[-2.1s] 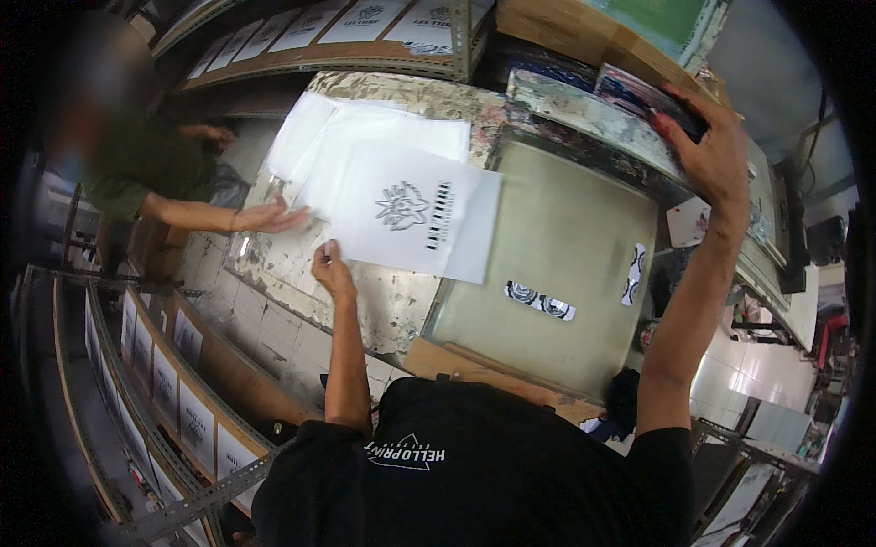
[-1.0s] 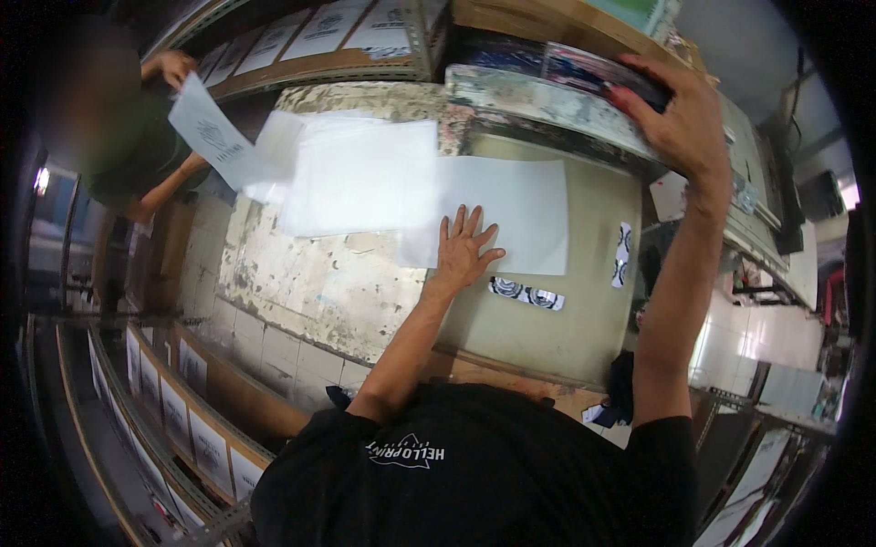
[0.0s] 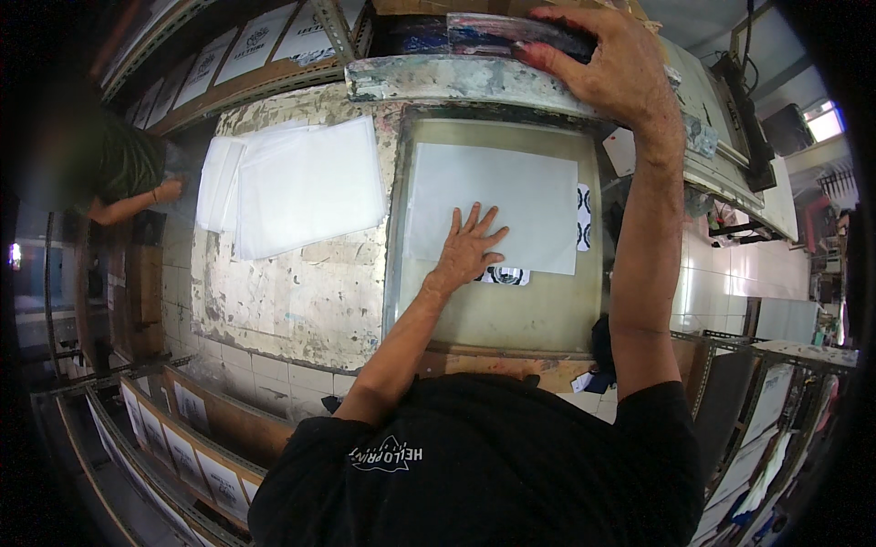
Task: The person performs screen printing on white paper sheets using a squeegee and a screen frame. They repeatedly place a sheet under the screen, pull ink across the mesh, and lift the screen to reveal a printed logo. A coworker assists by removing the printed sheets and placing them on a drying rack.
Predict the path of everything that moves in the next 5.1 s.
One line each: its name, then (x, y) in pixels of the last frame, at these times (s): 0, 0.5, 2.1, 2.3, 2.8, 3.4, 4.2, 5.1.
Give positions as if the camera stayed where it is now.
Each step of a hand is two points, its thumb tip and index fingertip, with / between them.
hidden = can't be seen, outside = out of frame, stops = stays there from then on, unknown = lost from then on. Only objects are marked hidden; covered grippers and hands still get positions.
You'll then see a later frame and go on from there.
ink-stained screen printing frame: (486, 85) (506, 173) (503, 177) (504, 156) (501, 58) (483, 67) (476, 63) (486, 67)
ink-stained squeegee: (515, 36) (504, 215) (518, 241) (520, 186) (521, 16) (524, 22) (523, 20) (515, 22)
white paper sheet: (493, 208) hidden hidden (488, 249) (498, 207) (282, 251) (142, 208) hidden
white paper sheet: hidden hidden hidden hidden hidden hidden (310, 186) (484, 194)
left hand: (502, 259)/(507, 230) (447, 266)/(392, 210) (438, 263)/(393, 233) (417, 224)/(363, 194) (432, 235)/(424, 236) (239, 286)/(232, 297) (351, 203)/(350, 203) (510, 232)/(514, 202)
right hand: (534, 50)/(547, 22) (519, 228)/(513, 196) (511, 262)/(506, 215) (519, 227)/(520, 165) (522, 44)/outside (535, 45)/outside (534, 43)/outside (528, 45)/(548, 5)

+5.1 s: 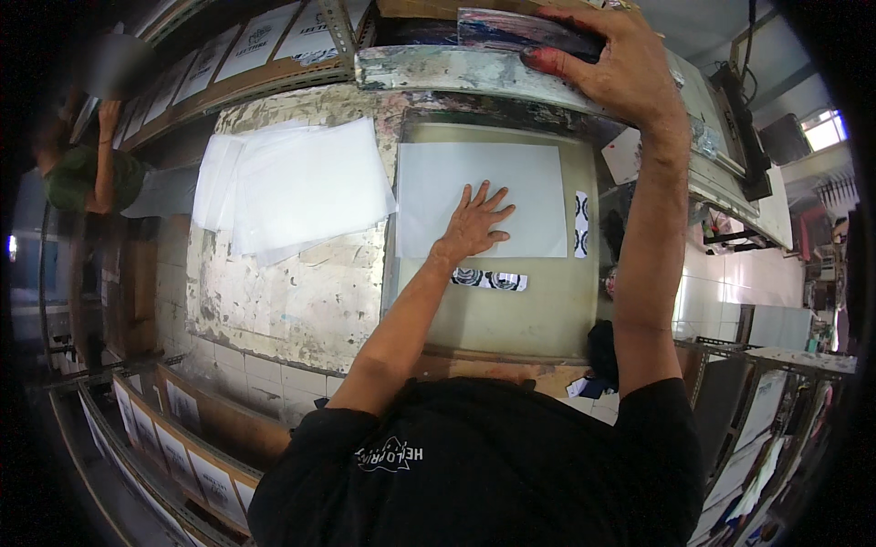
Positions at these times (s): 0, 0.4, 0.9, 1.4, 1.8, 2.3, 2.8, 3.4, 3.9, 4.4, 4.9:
ink-stained screen printing frame: (493, 75) (493, 78) (483, 111) (499, 191) (496, 195) (496, 197) (502, 181) (504, 64) (486, 73) stops
ink-stained squeegee: (523, 31) (525, 34) (517, 75) (501, 254) (510, 179) (516, 130) (516, 241) (531, 26) stops
white paper sheet: (482, 200) (494, 212) (489, 215) hidden hidden hidden hidden (490, 215) (318, 234) (257, 280) (257, 280)
left hand: (507, 238)/(512, 208) (518, 262)/(527, 233) (507, 242)/(482, 187) (441, 300)/(408, 255) (439, 306)/(411, 269) (441, 303)/(410, 265) (437, 262)/(391, 234) (432, 232)/(422, 238) (253, 269)/(254, 268) (386, 208)/(362, 197) (374, 185)/(370, 189)
right hand: (536, 55)/(556, 15) (537, 57)/(557, 18) (541, 107)/(542, 52) (490, 254)/(482, 229) (507, 194)/(499, 157) (513, 139)/(500, 117) (515, 267)/(512, 220) (544, 47)/(545, 0) (555, 46)/(554, 8) stops

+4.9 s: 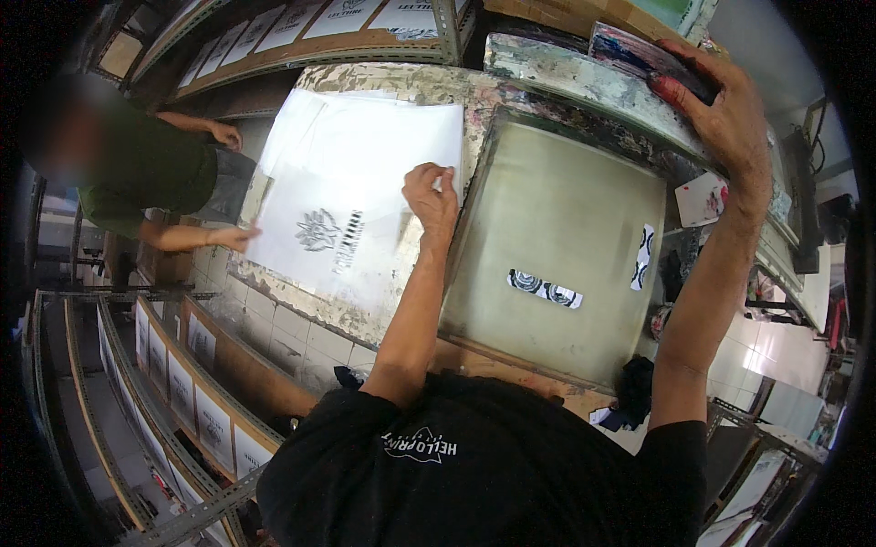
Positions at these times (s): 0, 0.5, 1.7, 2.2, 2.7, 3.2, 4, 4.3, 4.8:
ink-stained screen printing frame: (591, 89) (608, 92) (586, 202) (578, 205) (567, 210) (577, 199) (610, 104) (600, 108) (592, 106)
ink-stained squeegee: (646, 59) (643, 58) (583, 253) (581, 209) (598, 142) (584, 266) (638, 67) (641, 77) (642, 82)
white paper sheet: (387, 155) (539, 202) hidden hidden hidden hidden (544, 216) (410, 202) (323, 232)
left hand: (453, 172)/(448, 175) (574, 249)/(577, 218) (497, 290)/(468, 236) (489, 302)/(467, 263) (497, 301)/(473, 258) (506, 274)/(472, 233) (448, 214)/(447, 218) (323, 233)/(327, 235) (353, 202)/(341, 202)
right hand: (658, 83)/(664, 44) (645, 79)/(663, 49) (578, 256)/(577, 228) (573, 224)/(575, 183) (596, 148)/(588, 123) (580, 286)/(583, 245) (640, 92)/(658, 55) (643, 101)/(660, 60) (649, 108)/(662, 64)

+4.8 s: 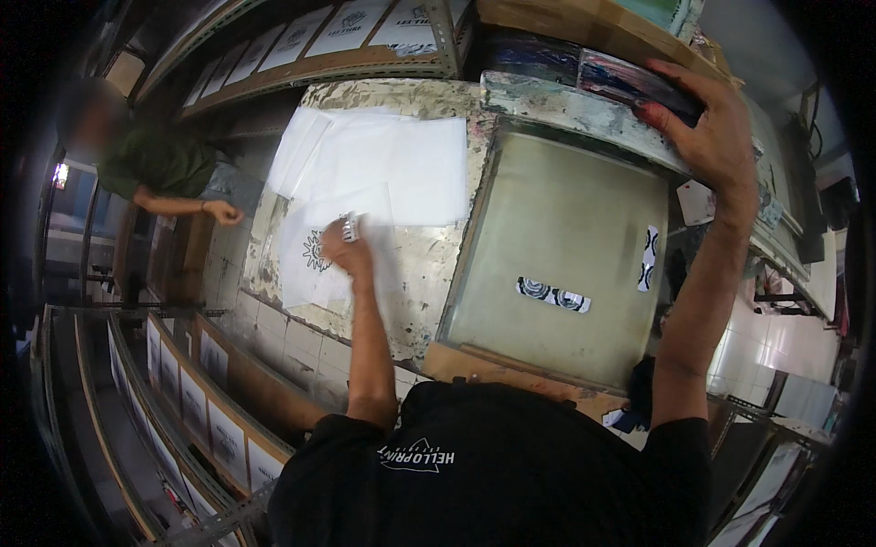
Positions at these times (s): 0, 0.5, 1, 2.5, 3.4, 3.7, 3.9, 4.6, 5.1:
ink-stained screen printing frame: (586, 112) (584, 112) (593, 120) (581, 208) (573, 212) (574, 214) (577, 208) (604, 89) (596, 185)
ink-stained squeegee: (632, 85) (633, 84) (626, 83) (587, 262) (594, 127) (592, 167) (591, 241) (634, 59) (606, 207)
white paper sheet: hidden (395, 170) (528, 190) hidden hidden hidden hidden (566, 230) (566, 230)
left hand: (360, 218)/(348, 218) (408, 186)/(405, 187) (552, 243)/(557, 225) (505, 299)/(477, 251) (501, 312)/(478, 272) (503, 311)/(476, 272) (503, 302)/(474, 266) (501, 253)/(481, 242) (535, 263)/(472, 190)
right hand: (641, 110)/(651, 65) (645, 108)/(654, 61) (635, 107)/(646, 63) (581, 266)/(580, 238) (592, 132)/(585, 108) (590, 171)/(577, 150) (588, 246)/(575, 220) (638, 84)/(647, 44) (616, 227)/(619, 189)

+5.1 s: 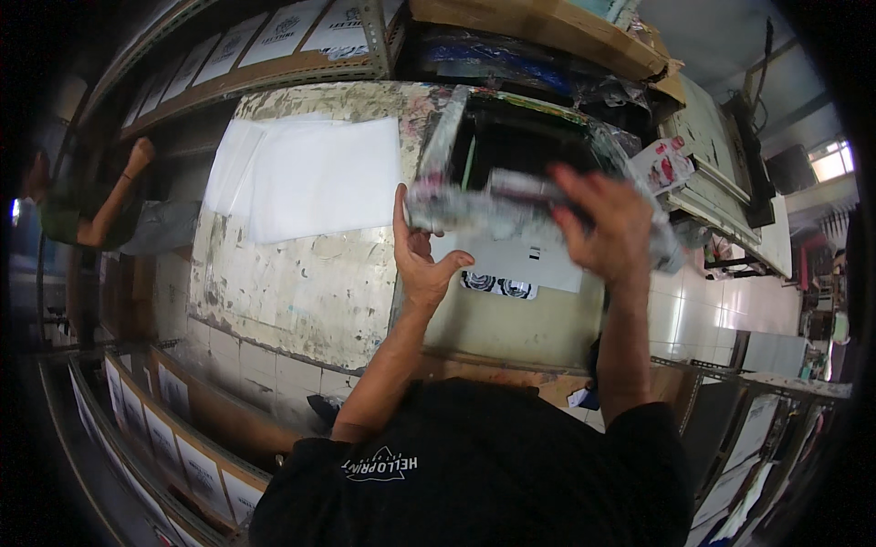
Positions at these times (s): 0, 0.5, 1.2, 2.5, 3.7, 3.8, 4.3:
ink-stained screen printing frame: (534, 171) (517, 200) (513, 208) (559, 165) (515, 203) stops
ink-stained squeegee: (545, 191) (515, 265) (526, 115) stops
white paper sheet: (509, 257) hidden hidden (464, 221) (284, 271) stops
small dark rag: hidden hidden hidden hidden (647, 227) (642, 226) (594, 202)
left hand: (477, 255)/(408, 188) (449, 305)/(421, 269) (451, 312)/(419, 274) (376, 223)/(378, 230) (434, 289)/(403, 268) (432, 293)/(399, 271) (440, 298)/(391, 274)
right hand: (558, 210)/(557, 173) (509, 284)/(500, 242) (516, 126)/(514, 88) (589, 222)/(591, 163) (632, 233)/(653, 225) (630, 229)/(652, 218) (636, 215)/(641, 205)

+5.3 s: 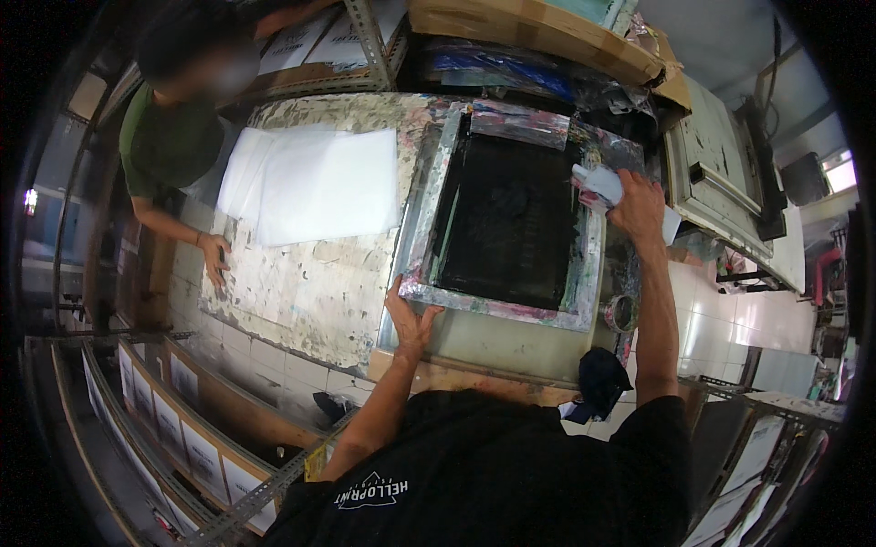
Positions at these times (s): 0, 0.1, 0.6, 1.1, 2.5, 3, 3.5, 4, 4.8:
ink-stained white plastic bottle: (627, 200) (620, 199) (595, 185) (594, 192) (599, 194) (646, 153) stops
small dark rag: (508, 201) (508, 201) (508, 201) (508, 201) (508, 201) (508, 201) (527, 198) (547, 200) (471, 219)
right hand: (621, 203)/(622, 178) (617, 197)/(615, 177) (593, 180)/(590, 166) (592, 191)/(584, 176) (595, 197)/(587, 175) (638, 151)/(665, 143) (513, 217)/(516, 192) (523, 212)/(543, 193) (451, 233)/(466, 213)

